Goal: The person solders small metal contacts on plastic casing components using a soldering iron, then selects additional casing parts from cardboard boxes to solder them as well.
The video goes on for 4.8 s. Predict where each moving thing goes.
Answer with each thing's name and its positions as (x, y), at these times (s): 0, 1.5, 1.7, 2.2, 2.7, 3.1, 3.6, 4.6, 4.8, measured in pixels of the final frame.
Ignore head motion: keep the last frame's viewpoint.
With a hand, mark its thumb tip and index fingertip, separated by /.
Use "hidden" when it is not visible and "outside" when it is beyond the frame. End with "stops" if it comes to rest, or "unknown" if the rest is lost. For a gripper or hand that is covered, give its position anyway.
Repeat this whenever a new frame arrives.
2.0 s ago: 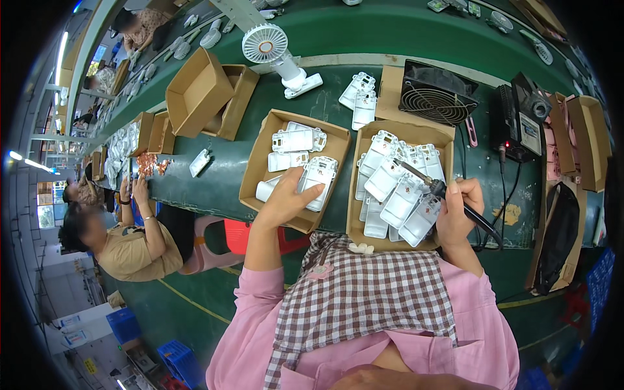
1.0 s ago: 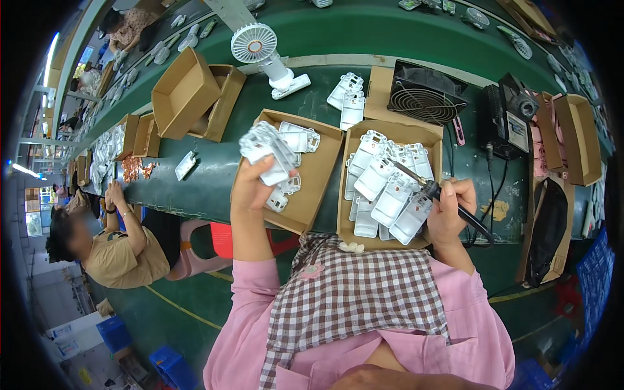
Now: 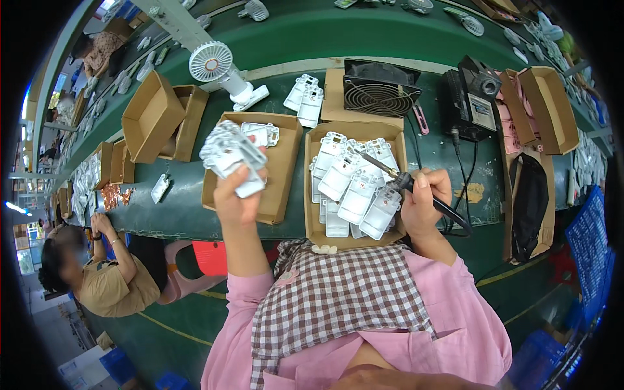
black soldering iron: (411, 185) (398, 181) (398, 181) (399, 180) (395, 179) (408, 186) (395, 182) stops
stack of white plastic casings: (234, 158) (329, 148) (329, 148) (332, 149) (332, 150) (338, 151) (327, 147) stops
left hand: (245, 169)/(237, 138) (348, 161)/(325, 135) (349, 161)/(326, 135) (349, 162)/(327, 134) (348, 163)/(327, 134) (356, 167)/(333, 136) (336, 155)/(321, 138) (338, 156)/(327, 139) (340, 157)/(328, 138)
right hand: (419, 177)/(422, 184) (402, 173)/(406, 180) (402, 172)/(406, 179) (403, 172)/(407, 179) (400, 172)/(404, 178) (418, 181)/(418, 183) (402, 176)/(405, 184) (398, 175)/(403, 181) (397, 174)/(402, 181)

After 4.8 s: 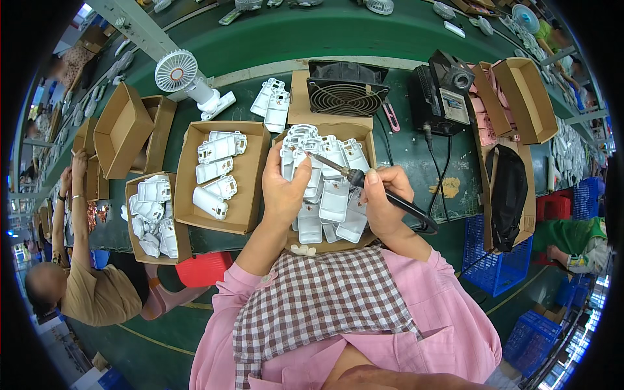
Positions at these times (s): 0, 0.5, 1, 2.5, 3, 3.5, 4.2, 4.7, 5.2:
black soldering iron: (365, 182) (363, 182) (371, 186) (363, 182) (363, 183) (363, 182) (379, 184) (373, 185) (361, 182)
stack of white plastic casings: (298, 152) (298, 153) (292, 145) (298, 149) (299, 150) (303, 149) (298, 155) (285, 147) (287, 155)
left hand: (308, 161)/(296, 142) (308, 161)/(295, 142) (291, 155)/(294, 138) (306, 158)/(289, 128) (307, 158)/(290, 128) (310, 161)/(296, 130) (304, 163)/(289, 139) (290, 151)/(282, 138) (296, 159)/(287, 146)
right hand: (368, 175)/(373, 182) (365, 174)/(371, 181) (379, 181)/(381, 184) (366, 175)/(372, 182) (366, 176)/(372, 183) (368, 175)/(372, 181) (385, 177)/(388, 182) (377, 181)/(382, 182) (366, 175)/(370, 182)

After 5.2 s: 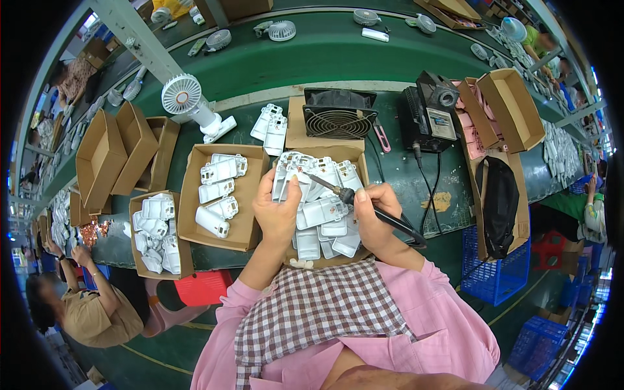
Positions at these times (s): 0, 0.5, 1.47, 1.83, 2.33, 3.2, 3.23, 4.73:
black soldering iron: (355, 200) (353, 200) (358, 199) (370, 204) (359, 200) (360, 199) (360, 199) (366, 198)
stack of white plastic casings: (286, 176) (285, 177) (292, 179) (302, 177) (293, 181) (292, 182) (292, 182) hidden
left hand: (294, 180)/(285, 168) (295, 180)/(288, 169) (301, 183)/(292, 169) (308, 178)/(307, 169) (303, 174)/(305, 172) (303, 175)/(305, 172) (303, 176)/(305, 173) (200, 221)/(209, 210)
right hand: (359, 193)/(363, 199) (357, 193)/(362, 200) (362, 191)/(366, 198) (377, 200)/(380, 202) (363, 194)/(368, 199) (364, 193)/(368, 198) (364, 193)/(368, 198) (371, 191)/(375, 198)

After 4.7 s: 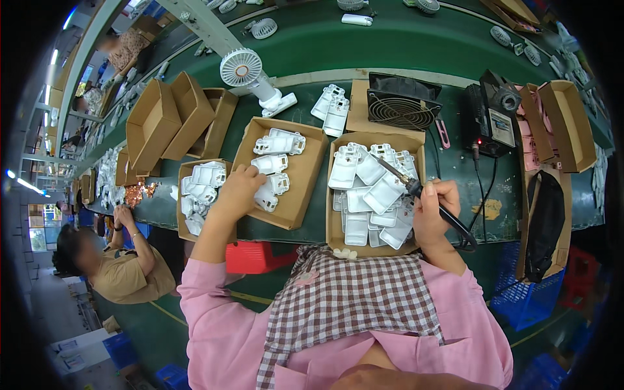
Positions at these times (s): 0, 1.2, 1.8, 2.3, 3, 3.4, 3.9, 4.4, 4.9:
stack of white plastic casings: (269, 168) (281, 169) (265, 143) (278, 173) (283, 148) (274, 160) (295, 198) (283, 171) (287, 169)
left hand: (250, 192)/(261, 182) (277, 187)/(272, 180) (264, 141)/(257, 133) (267, 177)/(259, 172) (277, 152)/(277, 137) (272, 165)/(266, 149) (302, 203)/(294, 181) (287, 187)/(275, 163) (288, 180)/(273, 155)

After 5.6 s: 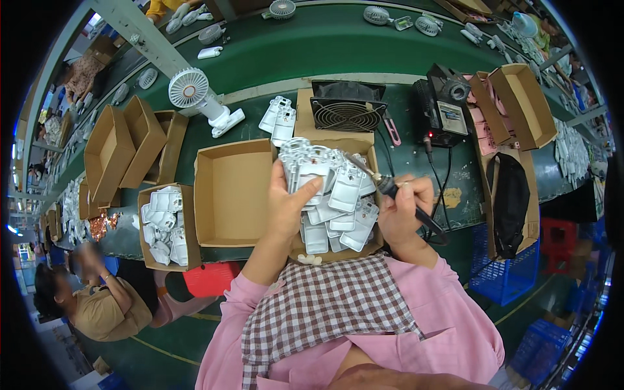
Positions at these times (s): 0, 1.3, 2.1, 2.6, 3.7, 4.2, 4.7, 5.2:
black soldering iron: (393, 191) (368, 190) (367, 188) (395, 197) (367, 195) stops
stack of white plastic casings: (304, 168) (295, 166) (295, 163) (309, 178) (288, 162) (290, 164) stops
left hand: (320, 181)/(299, 152) (315, 177)/(291, 152) (318, 178)/(292, 152) (329, 197)/(298, 158) (303, 173)/(275, 153) stops
right hand: (400, 186)/(403, 188) (371, 182)/(376, 188) (372, 178)/(376, 187) (407, 188)/(403, 195) (372, 189)/(376, 196) (363, 188)/(370, 194) (363, 187)/(368, 193) (367, 184)/(373, 192)

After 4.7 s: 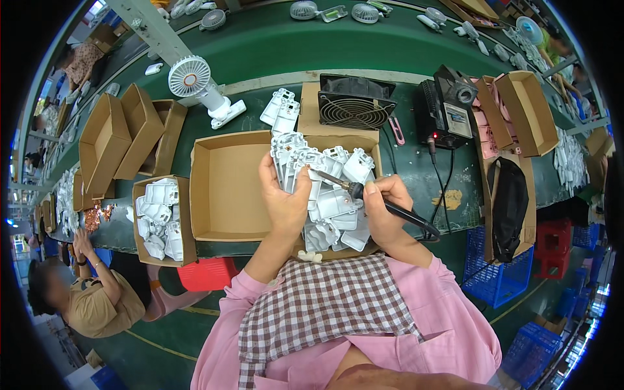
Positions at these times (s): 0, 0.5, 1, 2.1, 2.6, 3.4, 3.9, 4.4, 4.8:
black soldering iron: (365, 195) (367, 194) (365, 193) (365, 193) (364, 192) (366, 192) (385, 198) (374, 193) (372, 193)
left hand: (306, 170)/(279, 149) (309, 172)/(281, 150) (310, 174)/(283, 151) (304, 168)/(285, 151) (306, 170)/(286, 151) (312, 173)/(291, 152) (299, 167)/(301, 155) stops
right hand: (367, 186)/(372, 193) (372, 183)/(377, 192) (370, 182)/(375, 191) (369, 185)/(375, 191) (367, 184)/(372, 191) (371, 182)/(375, 190) (394, 190)/(395, 195) (379, 185)/(384, 194) (375, 183)/(381, 193)

